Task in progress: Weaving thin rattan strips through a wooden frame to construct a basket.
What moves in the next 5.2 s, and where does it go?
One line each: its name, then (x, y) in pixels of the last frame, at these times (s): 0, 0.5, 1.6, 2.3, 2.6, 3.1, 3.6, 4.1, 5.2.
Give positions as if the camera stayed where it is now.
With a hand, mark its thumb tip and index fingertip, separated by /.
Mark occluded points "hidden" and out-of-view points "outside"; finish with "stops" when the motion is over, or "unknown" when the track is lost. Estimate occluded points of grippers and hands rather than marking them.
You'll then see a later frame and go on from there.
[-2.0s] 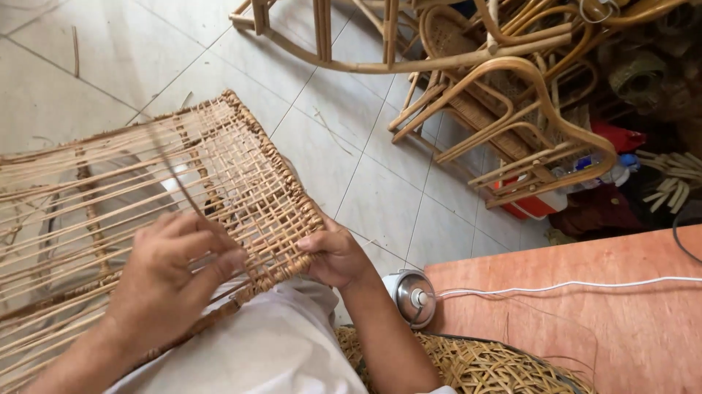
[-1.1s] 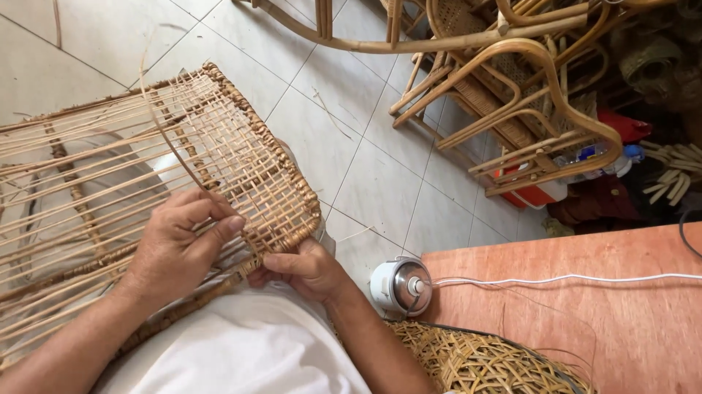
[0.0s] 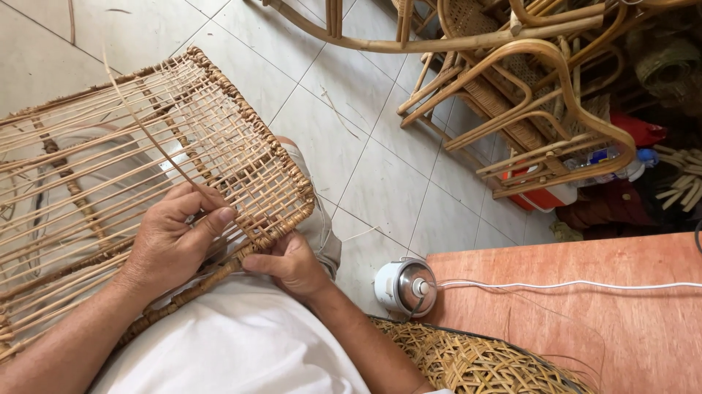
partly woven rattan basket frame: (126, 195) (127, 197) (124, 195) (122, 201) (115, 198) (112, 197) (110, 194) (112, 196) (122, 182)
thin rattan strip: (162, 151) (157, 154) (157, 155) (169, 151) (159, 153) (150, 148) (167, 154) (170, 146) (146, 132)
left hand: (227, 218)/(228, 220) (230, 217)/(228, 225) (230, 218)/(224, 230) (228, 218)/(220, 232) (212, 222)/(208, 231) (210, 220)/(205, 226) (212, 224)/(203, 232) (215, 224)/(207, 230) (189, 177)/(185, 182)
right hand: (250, 266)/(245, 227) (247, 263)/(247, 236) (253, 265)/(246, 240) (254, 251)/(256, 240) (248, 261)/(240, 244) (257, 253)/(245, 241) (241, 265)/(235, 238) (239, 270)/(233, 239) (251, 259)/(239, 228)

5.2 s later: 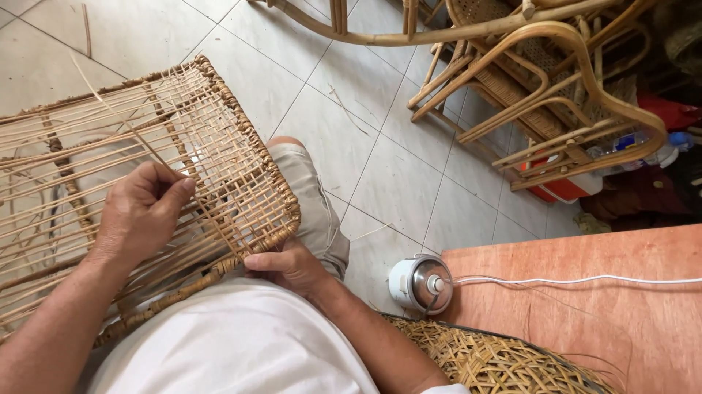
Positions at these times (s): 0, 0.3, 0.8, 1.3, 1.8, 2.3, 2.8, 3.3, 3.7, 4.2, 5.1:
partly woven rattan basket frame: (123, 195) (120, 198) (120, 214) (122, 215) (132, 213) (127, 202) (127, 203) (127, 205) (130, 207) stops
thin rattan strip: (145, 144) (131, 125) (158, 129) (139, 154) (110, 170) (141, 304) (177, 314) (149, 316) (228, 342) (205, 389) outside
left hand: (190, 186)/(186, 191) (189, 183)/(185, 190) (178, 168)/(136, 123) (75, 98)/(82, 84) (88, 114)/(92, 118) (204, 257)/(203, 248) (201, 291)/(198, 285) (205, 279)/(198, 273) (204, 284)/(198, 269) (197, 292)/(200, 273) (193, 302)/(203, 279)
right hand: (254, 265)/(242, 235) (260, 263)/(247, 243) (244, 279)/(234, 243) (245, 277)/(234, 240) (239, 275)/(236, 241) stops

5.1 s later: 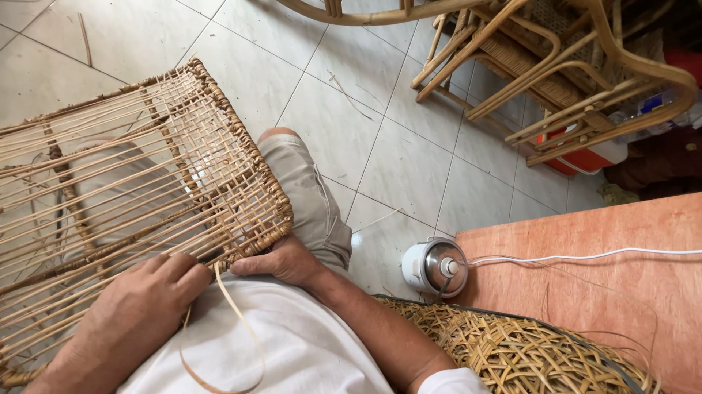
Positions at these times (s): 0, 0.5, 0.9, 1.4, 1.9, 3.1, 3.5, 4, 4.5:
partly woven rattan basket frame: (124, 208) (124, 208) (124, 205) (125, 209) (126, 205) (113, 199) stops
thin rattan strip: (225, 391) (230, 388) (244, 334) (123, 200) (104, 227) (100, 250) (77, 251) (73, 246) (221, 230)
left hand: (196, 300)/(205, 276) (187, 287)/(197, 265) (178, 287)/(190, 278) (50, 103)/(64, 107) (92, 157)/(91, 134) (210, 224)/(202, 229) (208, 225)/(198, 234) (211, 224)/(203, 230) (210, 224)/(199, 220)
right hand: (239, 271)/(232, 240) (240, 271)/(230, 240) (242, 272)/(233, 239) (239, 273)/(232, 239) (241, 271)/(236, 237) (254, 235)/(240, 238) (234, 254)/(234, 243) (238, 250)/(235, 242) (246, 258)/(236, 239)

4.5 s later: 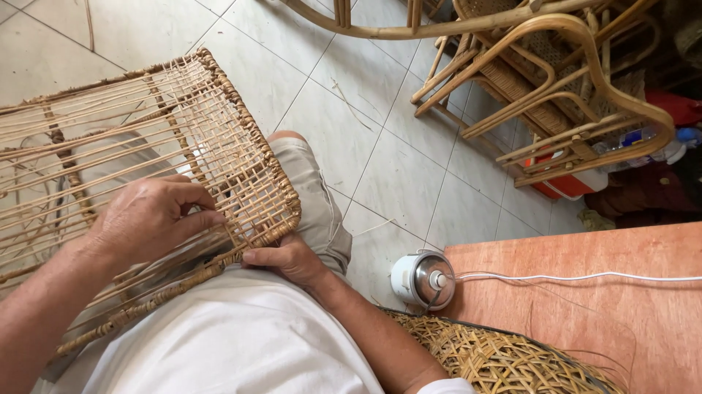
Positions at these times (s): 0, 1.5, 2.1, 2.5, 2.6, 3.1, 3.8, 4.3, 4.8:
thin rattan strip: (228, 230) (203, 256) (168, 263) (174, 262) (184, 262) (205, 258) (179, 306) (114, 248) (210, 367)
left hand: (219, 222)/(208, 217) (113, 226)/(124, 218) (177, 270)/(174, 271) (173, 264)/(176, 254) (177, 263)/(175, 257) (177, 270)/(169, 260) (173, 280)/(160, 280) (167, 274)/(160, 272) (176, 281)/(171, 264)
right hand: (251, 260)/(242, 239) (242, 248)/(243, 250) stops

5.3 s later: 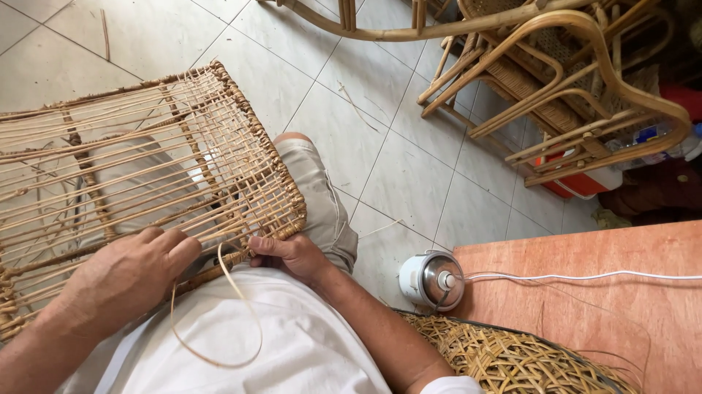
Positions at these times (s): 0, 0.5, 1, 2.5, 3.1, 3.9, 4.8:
thin rattan strip: (219, 364) (170, 316) (58, 123) (186, 152) (210, 156) (230, 151) (227, 168)
left hand: (182, 268)/(187, 251) (114, 249)/(118, 249) (111, 213)/(116, 211) (225, 208)/(217, 211) (237, 216)/(231, 215) (239, 219)/(235, 222) (234, 217)/(230, 218)
right hand: (255, 246)/(248, 243) (256, 247)/(250, 245) (249, 241)/(254, 248) (289, 229)/(262, 227) (292, 224)/(292, 228) (239, 262)/(261, 206) (253, 253)/(249, 253)

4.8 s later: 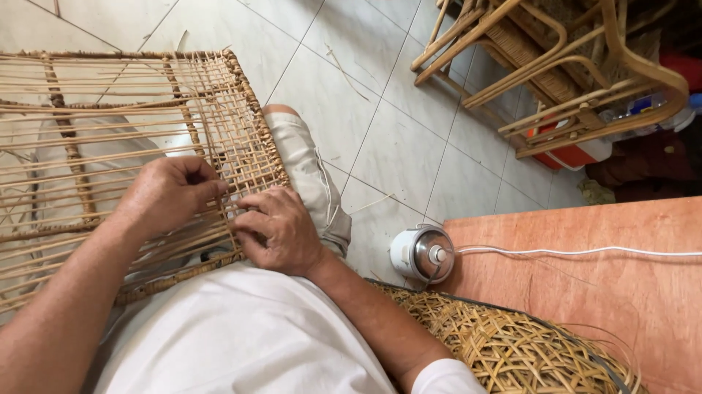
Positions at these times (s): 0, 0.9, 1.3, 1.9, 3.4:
thin rattan strip: (206, 137) (195, 124) (200, 128) (201, 131) (182, 111)
left hand: (218, 190)/(213, 192) (215, 187)/(210, 190) (215, 187)/(209, 191) (215, 186)/(210, 189) (205, 160)/(202, 160)
right hand: (242, 229)/(237, 229) (243, 239)/(240, 235) (249, 235)/(241, 234) (260, 231)/(247, 231) (221, 201)/(221, 195)

